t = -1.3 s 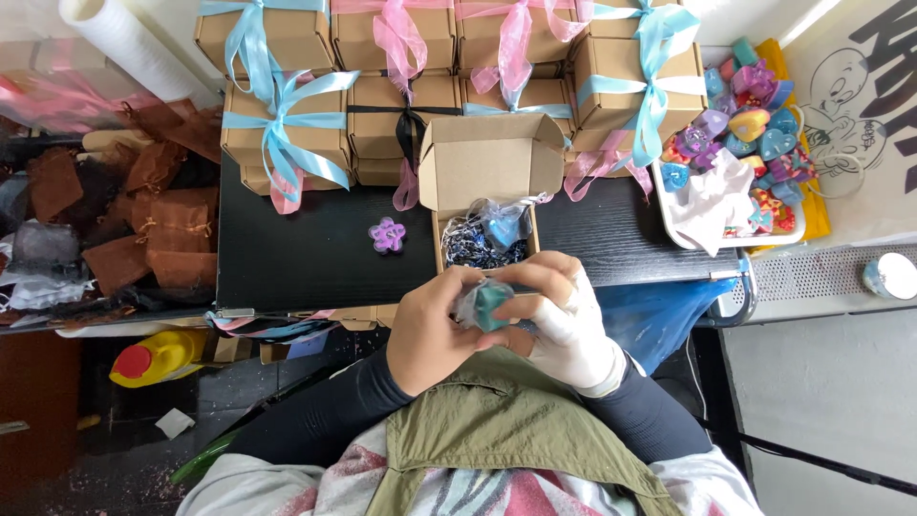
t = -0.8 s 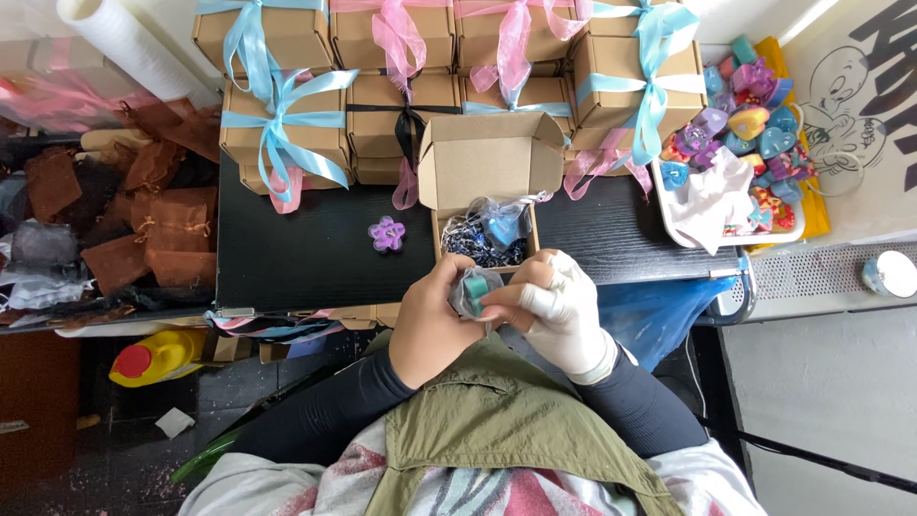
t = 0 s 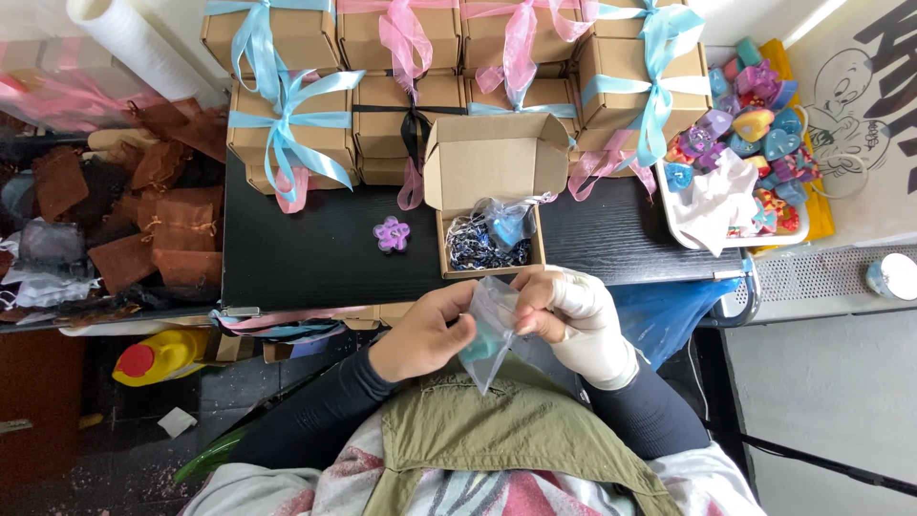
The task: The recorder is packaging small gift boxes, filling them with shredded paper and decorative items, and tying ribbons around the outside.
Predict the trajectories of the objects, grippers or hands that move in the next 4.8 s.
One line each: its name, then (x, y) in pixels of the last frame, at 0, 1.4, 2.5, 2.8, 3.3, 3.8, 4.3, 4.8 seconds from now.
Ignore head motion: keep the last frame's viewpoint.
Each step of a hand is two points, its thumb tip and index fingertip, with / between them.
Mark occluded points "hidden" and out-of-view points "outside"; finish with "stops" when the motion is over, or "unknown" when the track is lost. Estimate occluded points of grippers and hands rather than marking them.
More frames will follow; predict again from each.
sheer white pouch with teal soap: (487, 333) (478, 316) (499, 281) (507, 272) (485, 249) (465, 244) (462, 235) (464, 231)
left hand: (473, 325)/(502, 310) (449, 269)/(455, 293) (472, 282)/(481, 280) (490, 293)/(478, 283) (456, 297)/(470, 279) (452, 299)/(469, 280) (407, 258)/(369, 212) (415, 263)/(384, 224)
right hand: (512, 329)/(526, 320) (537, 276)/(522, 310) (527, 296)/(509, 256) (515, 294)/(523, 260) (504, 254)/(474, 250) (462, 245)/(457, 218) (466, 249)/(467, 222) (469, 244)/(477, 216)

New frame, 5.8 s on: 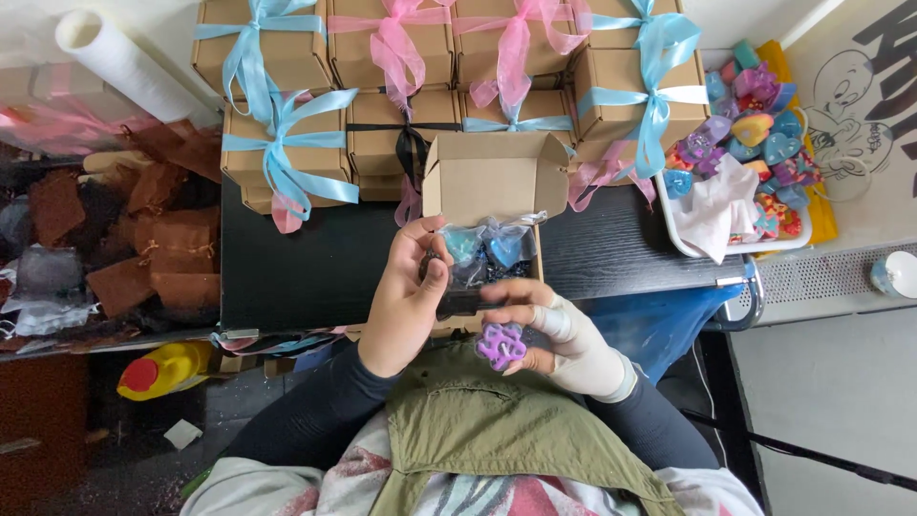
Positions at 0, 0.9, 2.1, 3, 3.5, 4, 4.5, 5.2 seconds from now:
purple flower-shaped soap: (500, 344) (506, 348) (512, 381) (508, 313) (495, 320) (479, 308) (475, 330) (455, 333)
sheer black drawstring pouch: hidden (484, 304) (476, 332) (476, 318) (479, 319) (472, 311) (475, 325) (459, 324)
left hand: (441, 264)/(444, 224) (463, 301)/(437, 287) (467, 399)/(490, 295) (472, 330)/(489, 284) (471, 332)/(481, 284) (499, 346)/(497, 290) (484, 363)/(503, 295) (449, 277)/(475, 276)
right hand: (507, 375)/(490, 319) (515, 380)/(500, 324) (533, 415)/(492, 370) (511, 343)/(528, 296) (499, 353)/(514, 302) (484, 367)/(498, 316) (497, 352)/(512, 332) (490, 341)/(512, 328)

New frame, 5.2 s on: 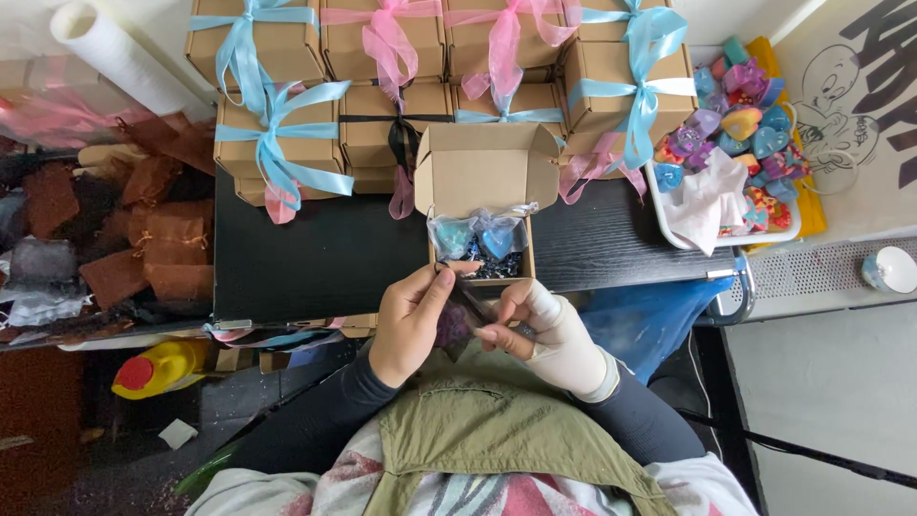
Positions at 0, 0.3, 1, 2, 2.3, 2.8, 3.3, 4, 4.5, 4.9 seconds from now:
sheer white pouch with teal soap: (451, 238) (451, 238) (451, 238) (451, 238) (451, 238) (451, 238) (451, 238) (458, 258) hidden hidden
purple flower-shaped soap: (453, 327) (455, 332) (497, 254) (484, 267) (484, 267) (484, 267) (484, 267) (486, 290) (479, 285) hidden
sheer black drawstring pouch: (457, 318) (460, 326) (501, 247) (484, 261) (484, 261) (484, 261) (484, 261) (486, 283) (480, 279) hidden
small cardboard gift box: (483, 224) (483, 224) (483, 224) (483, 224) (483, 224) (489, 228) (493, 231) (490, 261) (490, 273) (488, 289)
left hand: (447, 272)/(473, 271) (433, 264)/(459, 268) (433, 263)/(430, 253) (445, 272)/(399, 227) (462, 283)/(437, 239) (481, 296)/(455, 243) (474, 299)/(457, 249) (476, 318)/(410, 232) (462, 315)/(433, 233) (458, 314)/(442, 255)
right hand: (488, 336)/(510, 322) (523, 357)/(551, 338) (497, 256)/(502, 223) (496, 264)/(534, 199) (501, 298)/(513, 237) (485, 303)/(501, 245) (572, 233)/(580, 191) (544, 292)/(562, 221) (520, 339)/(543, 246) (524, 339)/(537, 269)

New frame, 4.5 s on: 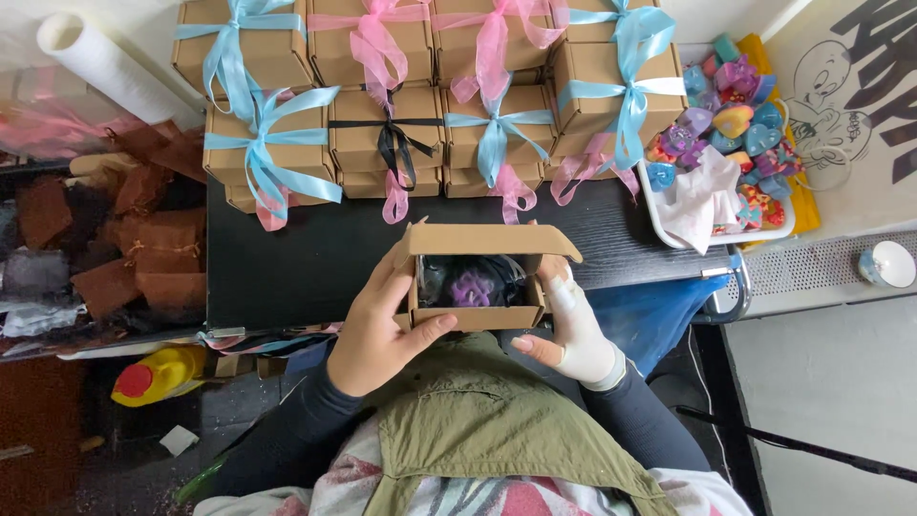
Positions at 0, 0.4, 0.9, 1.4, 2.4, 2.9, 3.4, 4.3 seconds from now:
small cardboard gift box: (480, 278) (478, 295) (480, 296) (477, 311) (467, 225) stops
pink satin ribbon: hidden hidden hidden hidden hidden (240, 345) (231, 344) (198, 352)
left hand: (454, 320)/(423, 239) (449, 320)/(433, 260) (458, 327)/(429, 261) (443, 324)/(435, 282) (244, 334)/(220, 341) (218, 349)/(205, 351) (207, 346)/(200, 347) (156, 346)/(148, 356)
right hand: (513, 343)/(533, 250) (517, 343)/(529, 273) (522, 308)/(541, 243) (517, 330)/(521, 281) (471, 270)/(485, 268) stops

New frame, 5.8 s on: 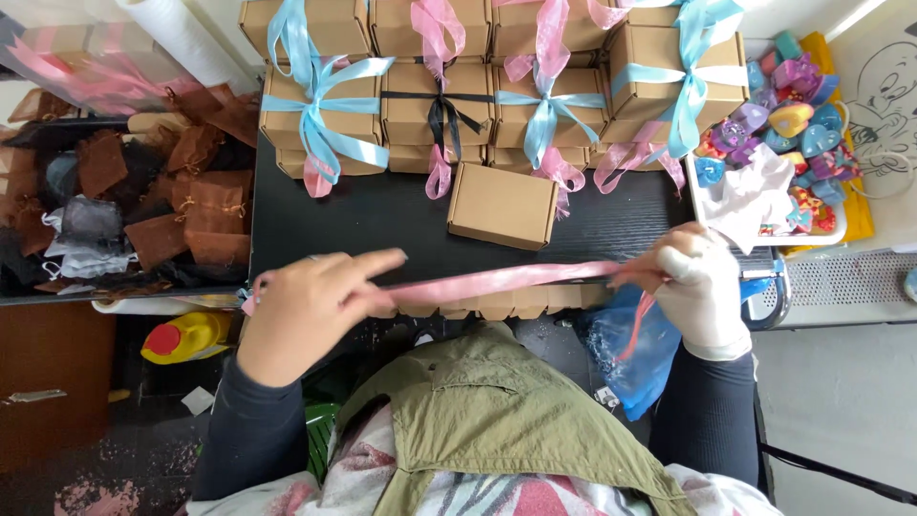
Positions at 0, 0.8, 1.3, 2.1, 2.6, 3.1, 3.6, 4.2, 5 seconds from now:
small cardboard gift box: (503, 206) (503, 206) (491, 224) (497, 314) (462, 267) (486, 267) stops
pink satin ribbon: (494, 281) (414, 340) (442, 303) (503, 278) (540, 263) (518, 263) (495, 267) (550, 253) (566, 254)
left hand: (391, 319)/(402, 274) (375, 350)/(410, 313) (430, 318)/(436, 275) (473, 297)/(479, 226) (452, 252)/(409, 193) (452, 258)/(467, 196) (515, 299)/(490, 187) (484, 333)/(493, 212) (492, 341)/(527, 259)
right hand: (626, 278)/(643, 273) (564, 278)/(569, 226) (491, 266)/(524, 191) (526, 288)/(498, 279) (587, 248)/(598, 278) (542, 275)/(557, 231) (501, 266)/(510, 266) (609, 228)/(604, 241) (659, 221)/(657, 232)

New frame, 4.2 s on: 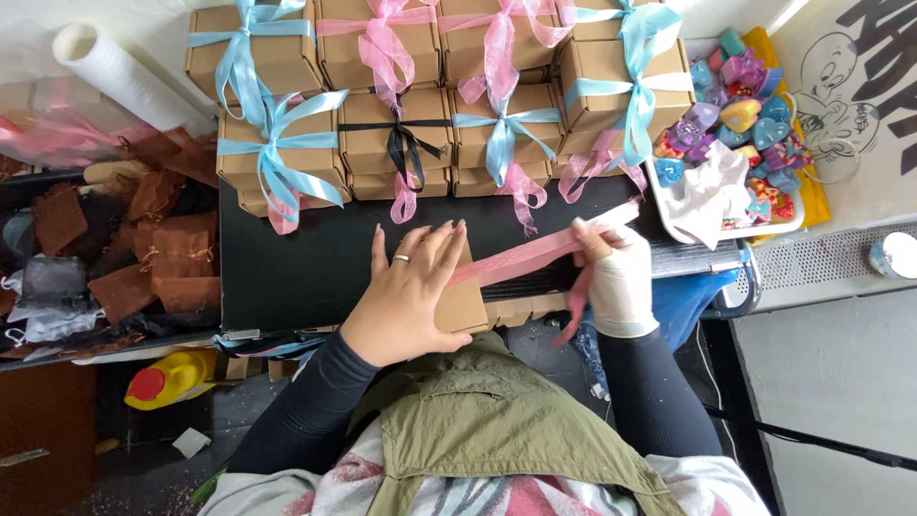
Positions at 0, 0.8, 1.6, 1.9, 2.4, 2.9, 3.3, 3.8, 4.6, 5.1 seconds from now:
small cardboard gift box: (444, 282) (444, 282) (444, 282) (444, 282) (456, 281) (472, 280) (490, 280) (504, 284) (508, 296) (523, 302)
pink satin ribbon: (523, 258) (540, 257) (523, 278) (495, 265) (463, 290) (463, 277) (472, 286) (486, 285) (495, 295) (501, 293)
left hand: (465, 344)/(459, 224) (473, 351)/(498, 267) (477, 342)/(488, 263) (500, 310)/(495, 256) (481, 281)/(491, 244) (466, 271)/(460, 233) (465, 281)/(467, 251) (461, 275)/(466, 249) (439, 274)/(446, 253) (439, 322)/(443, 319)
right hand: (576, 228)/(574, 241) (625, 216)/(624, 227) (623, 299)/(631, 248) (433, 356)/(417, 340) (489, 296)/(485, 300) (482, 244)/(481, 214) (514, 253)/(525, 241) (541, 301)/(562, 310) (554, 307)/(567, 334) (578, 308)/(563, 315)

